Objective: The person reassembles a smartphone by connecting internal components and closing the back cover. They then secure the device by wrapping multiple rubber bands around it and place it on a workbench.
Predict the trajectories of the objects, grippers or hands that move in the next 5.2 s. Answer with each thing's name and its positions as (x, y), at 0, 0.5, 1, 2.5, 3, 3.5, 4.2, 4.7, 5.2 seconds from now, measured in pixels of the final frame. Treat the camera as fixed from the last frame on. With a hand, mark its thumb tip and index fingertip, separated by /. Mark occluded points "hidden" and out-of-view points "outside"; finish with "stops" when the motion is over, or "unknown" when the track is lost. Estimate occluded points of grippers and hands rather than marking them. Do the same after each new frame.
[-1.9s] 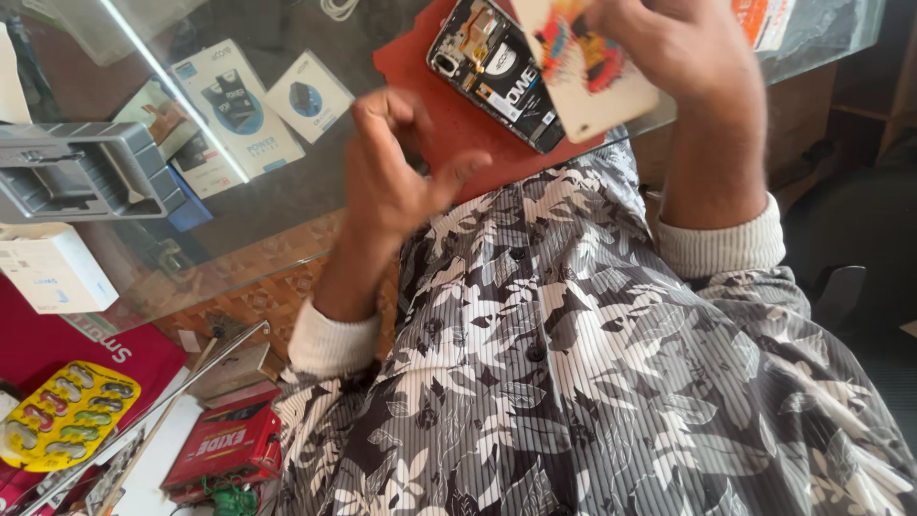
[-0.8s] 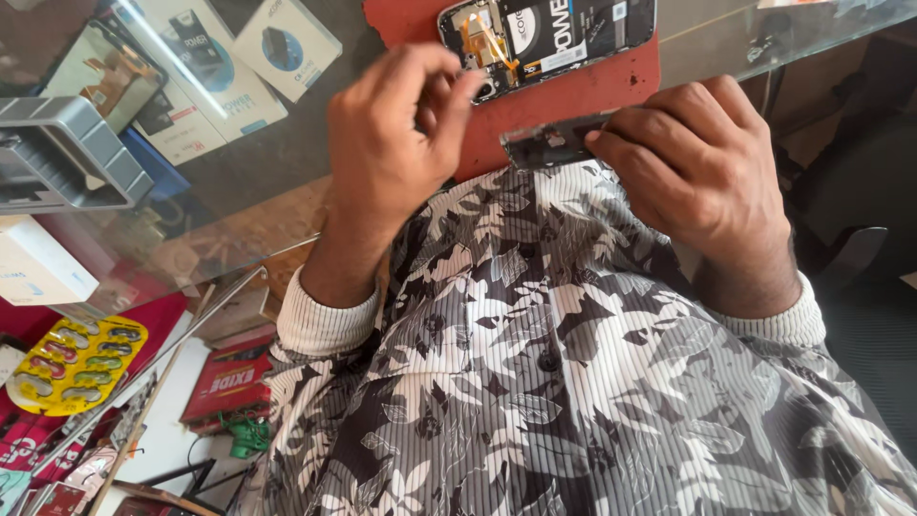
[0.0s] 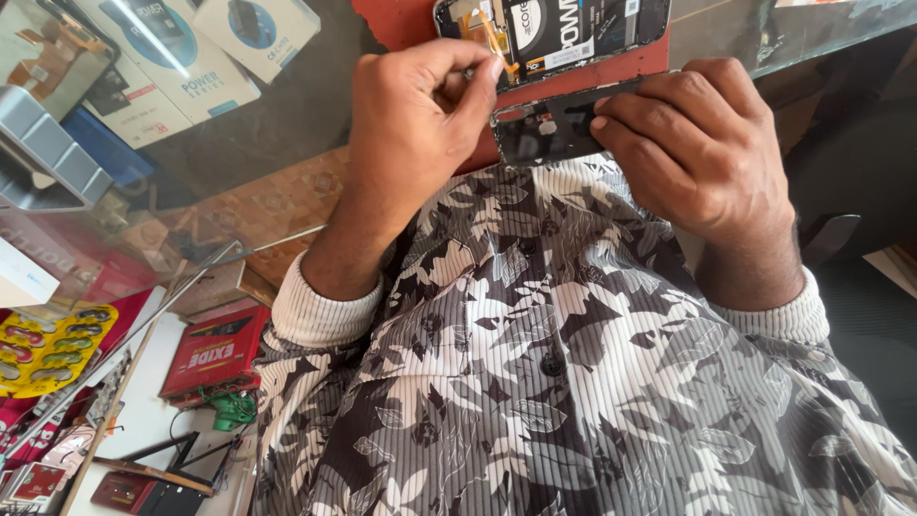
white back cover with colorful print: (587, 122) (591, 114) (589, 111) (597, 107) (591, 122) (591, 115) (597, 94) (603, 85) (606, 78)
left hand: (497, 60)/(492, 68) (512, 64)/(494, 72) (504, 80)/(498, 70) (501, 106)/(505, 83) (497, 125)/(504, 104) (475, 125)/(490, 108) (491, 117)/(509, 100) (516, 97)/(492, 88) (518, 78)/(504, 79)
right hand: (603, 123)/(599, 118) (610, 116)/(606, 113) (610, 109)/(604, 111) (623, 117)/(622, 104) (620, 131)/(618, 118) (614, 131)/(615, 118) (597, 120)/(616, 124) (596, 118)/(629, 125) (595, 107)/(622, 121)

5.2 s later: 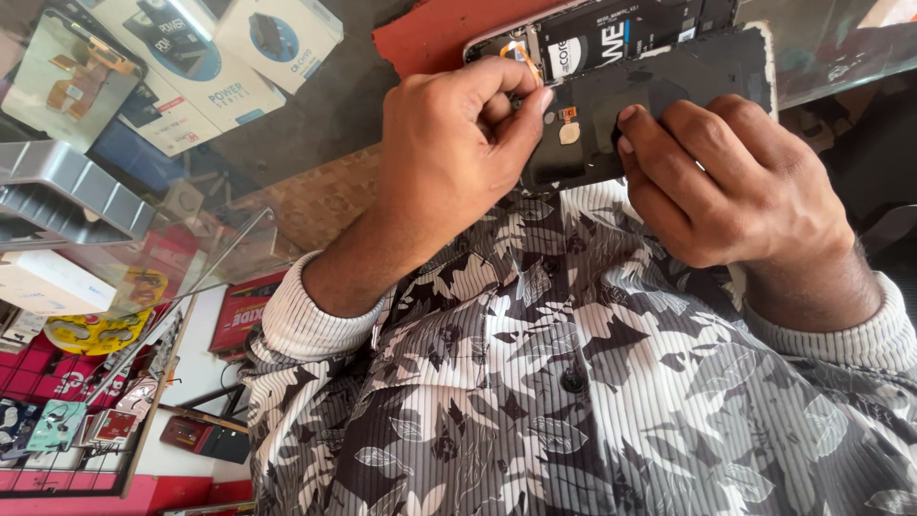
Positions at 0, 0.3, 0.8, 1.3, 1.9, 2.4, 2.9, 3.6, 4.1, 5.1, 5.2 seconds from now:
white back cover with colorful print: (642, 97) (646, 94) (650, 99) (642, 94) (643, 90) (643, 91) (640, 89) (641, 86) (648, 83) stops
left hand: (545, 95)/(529, 96) (533, 106)/(531, 94) (513, 134)/(534, 120) (523, 139)/(532, 117) (511, 141)/(534, 122) (517, 130)/(535, 121) (519, 132)/(527, 117) (521, 136)/(535, 110) (511, 142)/(539, 106) (528, 134)/(545, 103) (524, 136)/(541, 105)
right hand: (628, 129)/(658, 144) (631, 128)/(661, 138) (630, 138)/(650, 140) (627, 132)/(645, 133) (623, 127)/(647, 127) (625, 128)/(647, 126) (623, 119)/(650, 122) (623, 112)/(658, 117) stops

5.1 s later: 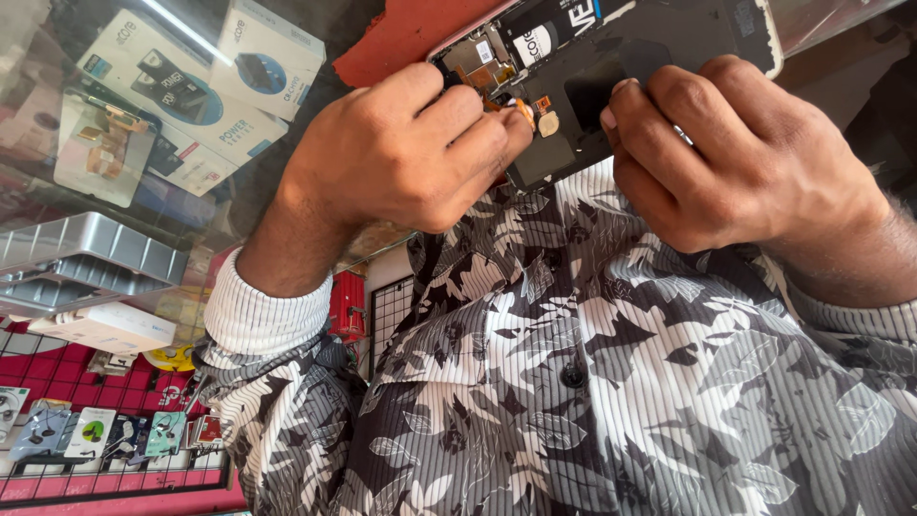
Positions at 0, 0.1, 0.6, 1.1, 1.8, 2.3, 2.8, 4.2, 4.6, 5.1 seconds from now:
white back cover with colorful print: (630, 72) (627, 69) (639, 75) (641, 79) (641, 84) (639, 81) (636, 80) (641, 85) (643, 87) (645, 76)
left hand: (504, 132)/(516, 100) (502, 134)/(513, 103) (505, 134)/(522, 107) (506, 131)/(525, 108) (508, 128)/(526, 111) (501, 137)/(521, 117) (500, 135)/(524, 113) (507, 138)/(524, 120) (503, 142)/(533, 126) (514, 138)/(531, 126)
right hand: (617, 113)/(650, 104) (618, 114)/(645, 103) (629, 116)/(644, 107) (648, 133)/(653, 123) (648, 138)/(654, 122) (644, 131)/(657, 122) (645, 129)/(665, 129) (651, 134)/(665, 127) (649, 130)/(665, 124) (604, 141)/(581, 110)

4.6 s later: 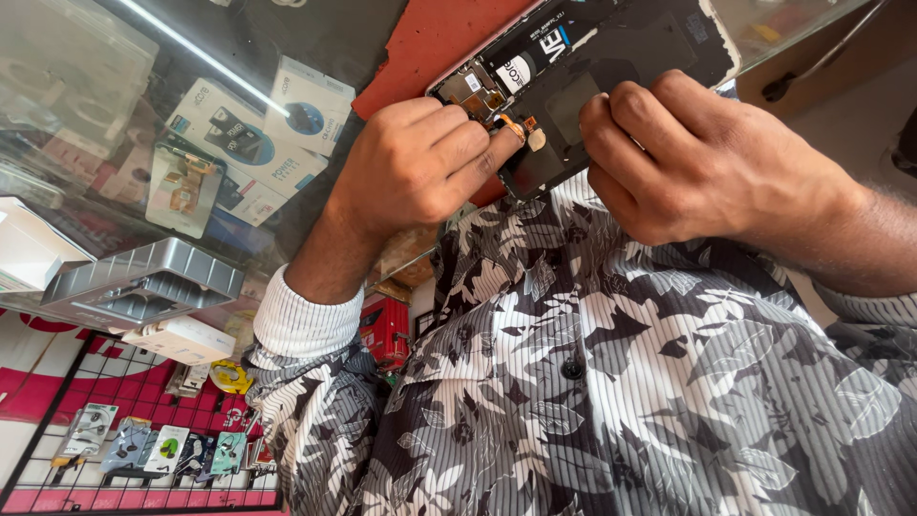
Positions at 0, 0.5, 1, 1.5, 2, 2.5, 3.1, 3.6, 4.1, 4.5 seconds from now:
white back cover with colorful print: (609, 82) (609, 72) (619, 71) (632, 65) (578, 99) (571, 104) (564, 67) (570, 66) (576, 64) (575, 49)
left hand: (495, 147)/(518, 128) (504, 142)/(516, 129) (512, 142)/(522, 131) (502, 141)/(520, 126) (519, 192)/(489, 122) (506, 137)/(501, 121) (507, 177)/(418, 96) (511, 144)/(429, 92) (501, 141)/(413, 95) (511, 136)/(419, 92)
right hand: (622, 118)/(634, 110) (584, 134)/(557, 109) (588, 137)/(550, 105) (584, 141)/(562, 108) (587, 116)/(578, 97) (590, 154)/(537, 76) (620, 101)/(596, 52) (641, 89)/(641, 34) (610, 119)/(564, 81) (603, 112)/(558, 69)

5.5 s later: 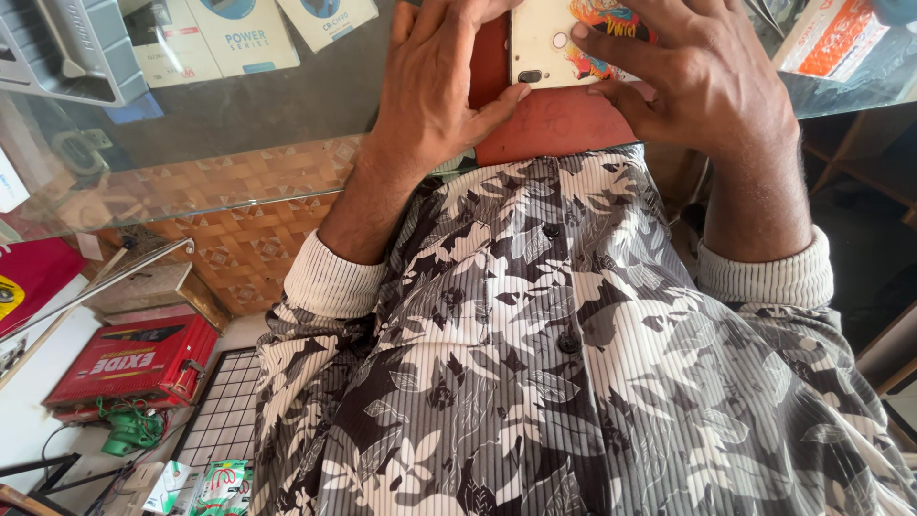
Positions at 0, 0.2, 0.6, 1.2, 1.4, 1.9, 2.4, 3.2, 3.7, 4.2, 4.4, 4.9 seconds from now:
smartphone body: (608, 29) (608, 29) (597, 31) (604, 25) (610, 20) (612, 25) (609, 20) (609, 35) (627, 32) (641, 26) (643, 24) (619, 117)
white back cover with colorful print: (608, 26) (608, 24) (598, 28) (604, 22) (614, 18) (613, 22) (613, 18) (617, 22) (636, 19) (646, 13) (652, 15) (617, 113)
left hand: (518, 84)/outside (516, 80)/outside (540, 80)/(546, 6) (538, 75)/outside (565, 81)/outside (592, 70)/outside (549, 71)/(585, 10) (551, 46)/(595, 13) (581, 40)/(609, 6) (591, 29)/(615, 0) (601, 30)/outside (614, 128)/(639, 89)

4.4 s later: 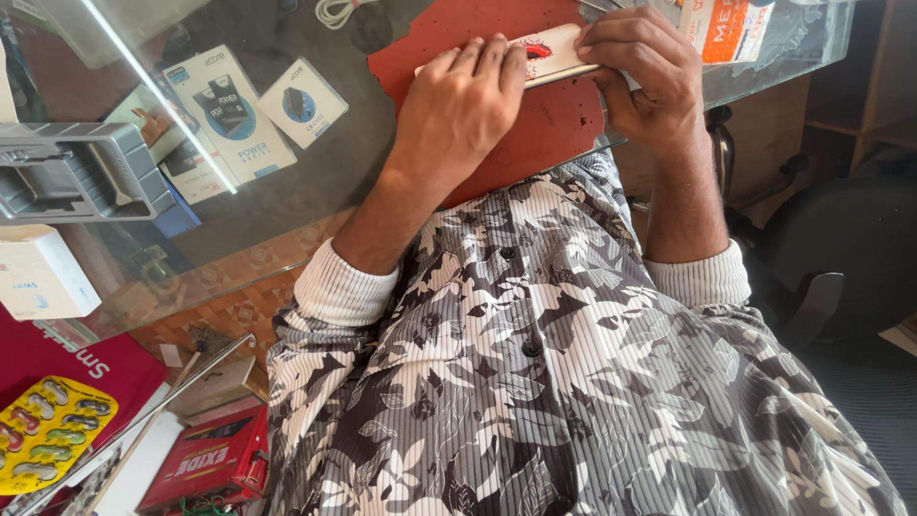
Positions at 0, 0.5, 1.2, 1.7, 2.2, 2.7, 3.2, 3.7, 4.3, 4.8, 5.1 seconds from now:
smartphone body: (533, 63) (510, 140) (499, 148) (488, 141) (468, 141) (499, 112) (502, 109) (531, 98) (510, 112) (479, 109) (487, 134)
white back cover with colorful print: (536, 54) (507, 137) (498, 140) (498, 124) (475, 134) (499, 103) (502, 100) (531, 91) hidden hidden hidden
left hand: (502, 75)/(508, 47) (517, 149)/(510, 116) (510, 169)/(492, 146) (481, 179)/(471, 153) (433, 167)/(430, 139) (471, 129)/(474, 111) (481, 125)/(475, 111) (509, 115)/(504, 88) (520, 134)/(521, 79) (477, 116)/(499, 83) (486, 139)/(505, 97)
right hand: (579, 61)/(586, 48) (533, 142)/(548, 125) (518, 156)/(535, 123) (513, 169)/(542, 142) (500, 165)/(518, 119) (533, 120)/(524, 105) (527, 126)/(533, 102) (568, 97)/(571, 82) (571, 49)/(550, 28) (519, 135)/outside (522, 135)/(514, 10)

